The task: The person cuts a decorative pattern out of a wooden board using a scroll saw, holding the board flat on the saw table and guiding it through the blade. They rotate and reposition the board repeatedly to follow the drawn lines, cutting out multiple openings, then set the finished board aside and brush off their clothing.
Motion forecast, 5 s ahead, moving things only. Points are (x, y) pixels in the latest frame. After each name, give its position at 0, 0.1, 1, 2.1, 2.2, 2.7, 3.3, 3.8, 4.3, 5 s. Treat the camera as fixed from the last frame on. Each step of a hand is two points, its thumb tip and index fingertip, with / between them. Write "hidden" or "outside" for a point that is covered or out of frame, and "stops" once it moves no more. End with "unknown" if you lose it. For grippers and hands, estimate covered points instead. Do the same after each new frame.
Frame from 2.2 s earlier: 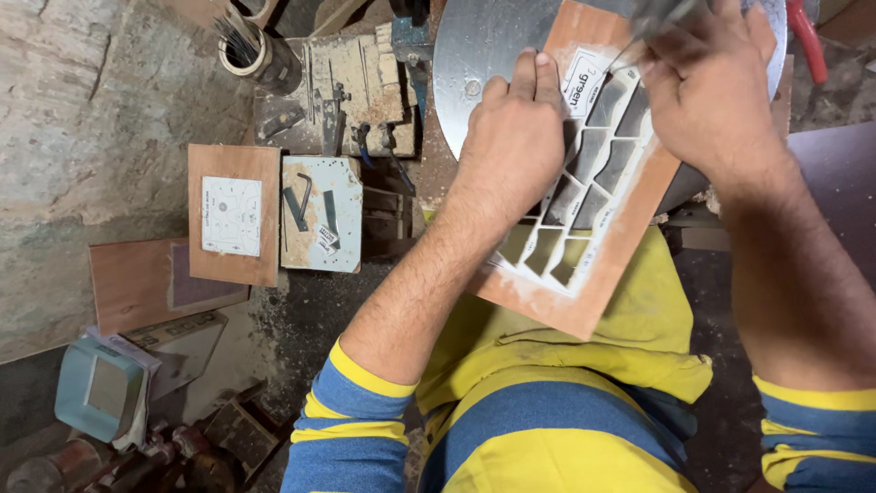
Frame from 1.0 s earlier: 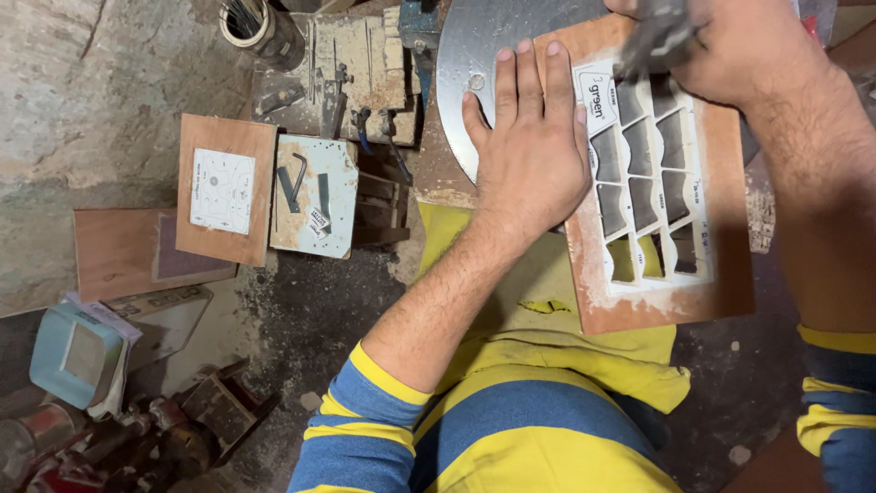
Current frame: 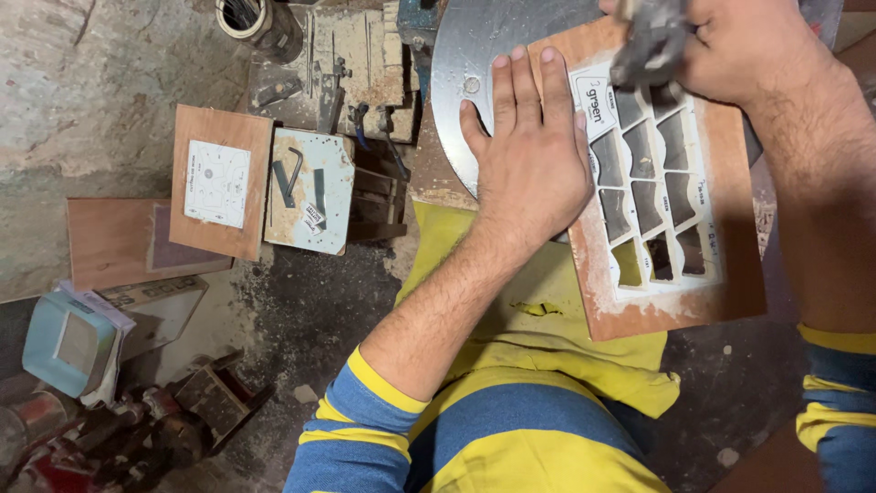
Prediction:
wooden board with white cut-out pattern: (646, 181) (647, 179) (645, 167) (635, 161) (635, 163) (630, 159) (627, 155) (626, 148) (621, 152) (647, 168)
left hand: (576, 121)/(543, 53) (576, 118)/(543, 50) (582, 94)/(566, 20) (604, 66)/outside (607, 64)/outside (618, 50)/outside (630, 38)/outside (634, 33)/outside (632, 43)/outside (624, 75)/(688, 13)
right hand: (644, 29)/(616, 3) (643, 28)/outside (683, 26)/(653, 28) (722, 21)/(719, 26) (722, 19)/(719, 25) (756, 23)/(723, 28) (769, 39)/(750, 29) (773, 51)/(750, 8) (758, 58)/(732, 45) (733, 63)/(771, 17)

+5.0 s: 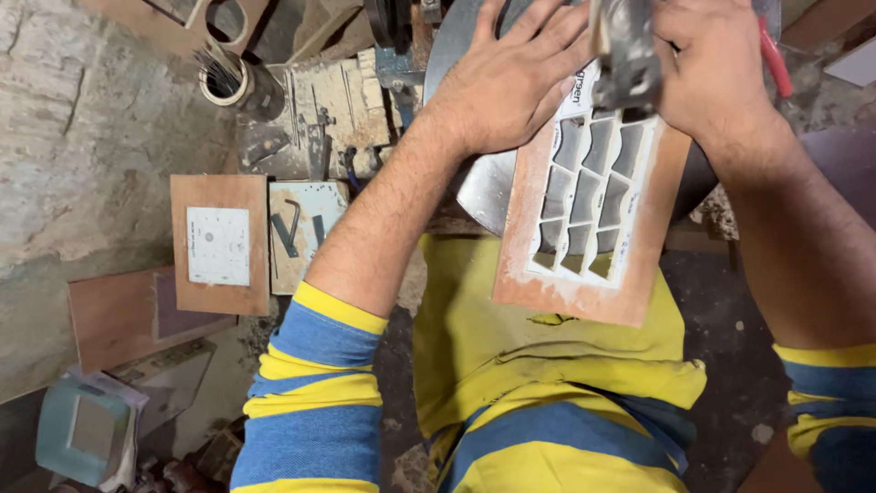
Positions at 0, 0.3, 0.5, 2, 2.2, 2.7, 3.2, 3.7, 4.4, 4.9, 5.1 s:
wooden board with white cut-out pattern: (595, 164) (606, 160) (606, 158) (659, 101) (660, 96) (655, 89) (653, 82) (652, 71) stops
left hand: (558, 89)/(599, 32) (554, 93)/(586, 27) (545, 97)/(570, 33) (535, 124)/(539, 63) (536, 121)/(538, 59) (534, 114)/(535, 53) (535, 110)/(532, 47) (533, 107)/(533, 45) (535, 87)/(536, 24) (534, 92)/(533, 28) (533, 94)/(530, 28)
right hand: (645, 66)/(664, 26) (633, 33)/(636, 3) (664, 57)/(684, 10) (659, 204)/(645, 159) (662, 201)/(646, 156) (655, 192)/(639, 148) (658, 188)/(640, 141) (662, 182)/(642, 136) (663, 181)/(644, 133) (581, 218)/(615, 155) (573, 218)/(621, 148)

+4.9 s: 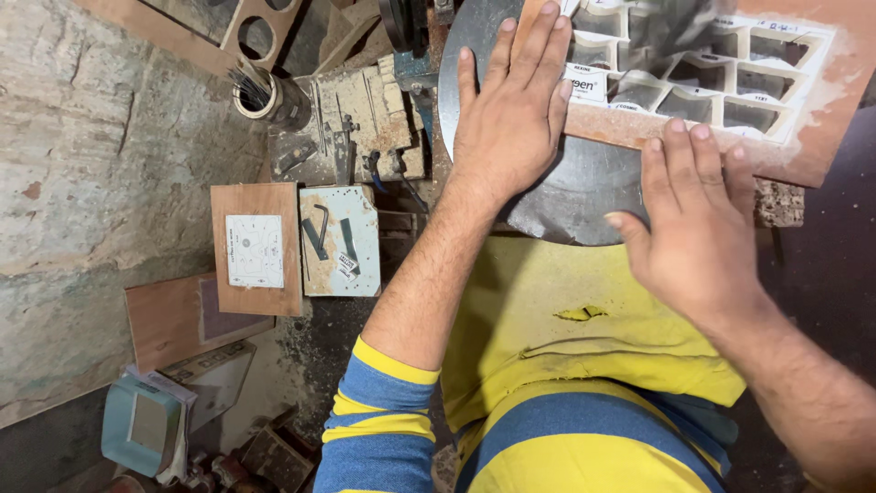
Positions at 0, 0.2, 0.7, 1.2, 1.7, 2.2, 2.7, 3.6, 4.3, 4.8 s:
wooden board with white cut-out pattern: (698, 62) (696, 58) (684, 41) (620, 50) (565, 73) (555, 80) (555, 79) (561, 69) stops
left hand: (564, 87)/(561, 22) (562, 90)/(557, 23) (549, 107)/(547, 42) (542, 129)/(535, 65) (555, 164)/(539, 103) (586, 192)/(575, 122) (590, 191)/(585, 123) (588, 176)/(588, 106) (590, 170)/(590, 100) (590, 164)/(587, 98)
right hand: (617, 215)/(652, 148) (608, 216)/(658, 140) (638, 185)/(682, 108) (643, 151)/(684, 69) (619, 108)/(668, 31) (642, 84)/(651, 59) (650, 81)/(668, 79) (663, 60)/(645, 59) (659, 61)/(644, 54) (665, 58)/(655, 56)

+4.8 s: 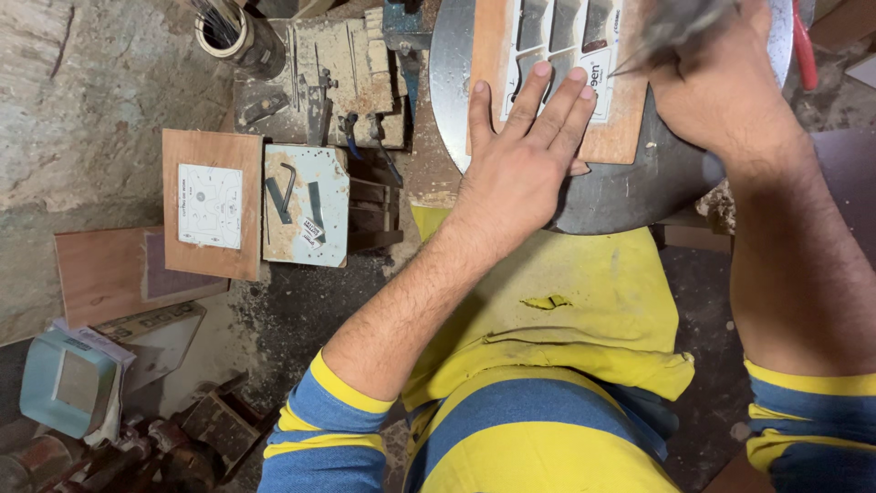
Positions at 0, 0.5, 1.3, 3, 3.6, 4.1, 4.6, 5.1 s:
wooden board with white cut-out pattern: (561, 52) (548, 39) (529, 13) (594, 18) (592, 51) (609, 36) (547, 9) (544, 15)
small cut-out wood piece with white label: hidden hidden (558, 69) (473, 83) (329, 229) (320, 218) (306, 200) (306, 200)
left hand: (578, 161)/(586, 91) (565, 156)/(574, 84) (542, 142)/(551, 78) (497, 109)/(457, 65) (350, 225)/(308, 218) (336, 180)/(312, 171) (555, 115)/(536, 48) (546, 134)/(533, 61)
right hand: (666, 61)/(657, 57) (769, 84)/(799, 44) (761, 55)/(777, 18) (606, 111)/(641, 73) unknown

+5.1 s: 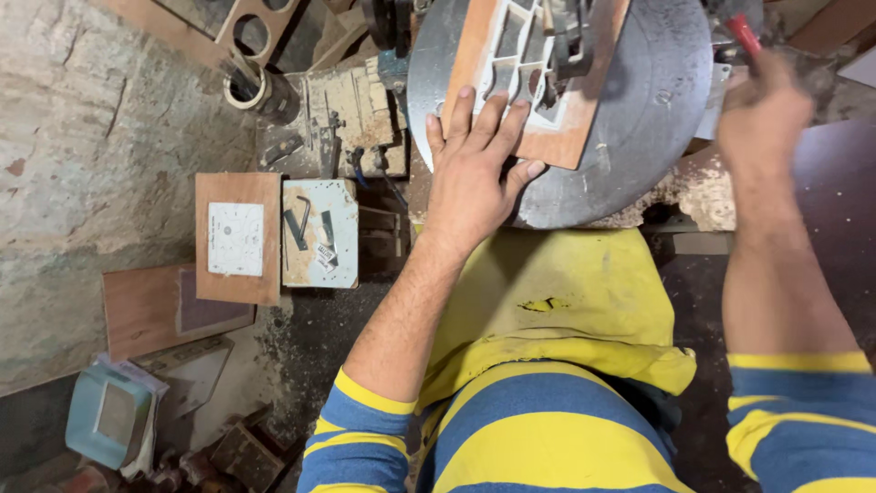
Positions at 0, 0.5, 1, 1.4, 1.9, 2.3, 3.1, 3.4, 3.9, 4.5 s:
wooden board with white cut-out pattern: (537, 58) (537, 49) (554, 53) (559, 58) (574, 79) (575, 79) (540, 74) stops
left hand: (541, 165)/(522, 102) (542, 159)/(523, 100) (534, 147)/(528, 80) (531, 145)/(531, 75) (525, 140)/(538, 63) (539, 144)/(535, 69) (559, 148)/(529, 85) (565, 157)/(532, 94) (566, 154)/(531, 90) (566, 147)/(529, 81)
right hand: (735, 85)/(761, 46) (721, 91)/(745, 40) (551, 156)/(596, 69) (547, 154)/(599, 70) (537, 159)/(614, 81) (548, 158)/(617, 69) (586, 146)/(610, 74) (596, 145)/(612, 79) (597, 139)/(613, 82) (599, 124)/(615, 77)

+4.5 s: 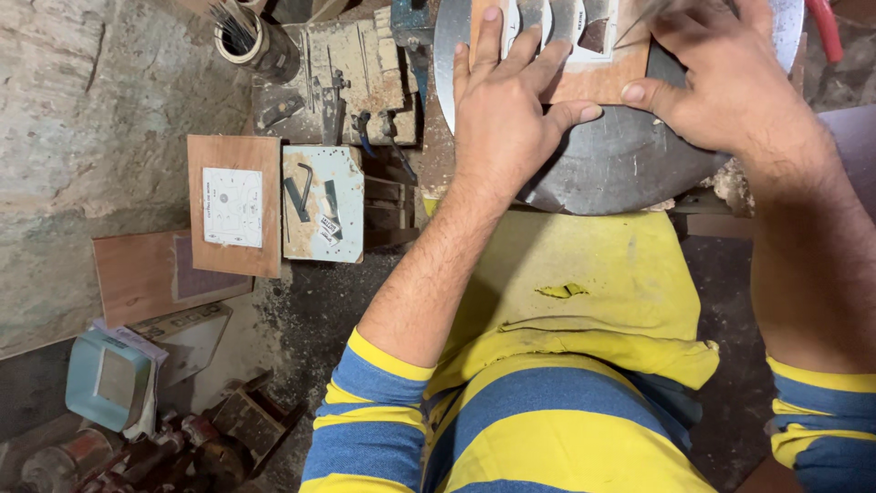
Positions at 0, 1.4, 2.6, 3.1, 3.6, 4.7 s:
wooden board with white cut-out pattern: (561, 34) (512, 46) (491, 103) (495, 97) (495, 87) (556, 29)
left hand: (596, 119)/(561, 41) (567, 159)/(558, 98) (647, 191)/(610, 126) (652, 183)/(613, 118) (650, 177)/(613, 110) (518, 119)/(514, 51)
right hand: (634, 94)/(657, 40) (669, 52)/(661, 46) (663, 41)/(659, 44) (667, 29)/(671, 32) (677, 35)/(675, 34) (627, 75)/(633, 33)

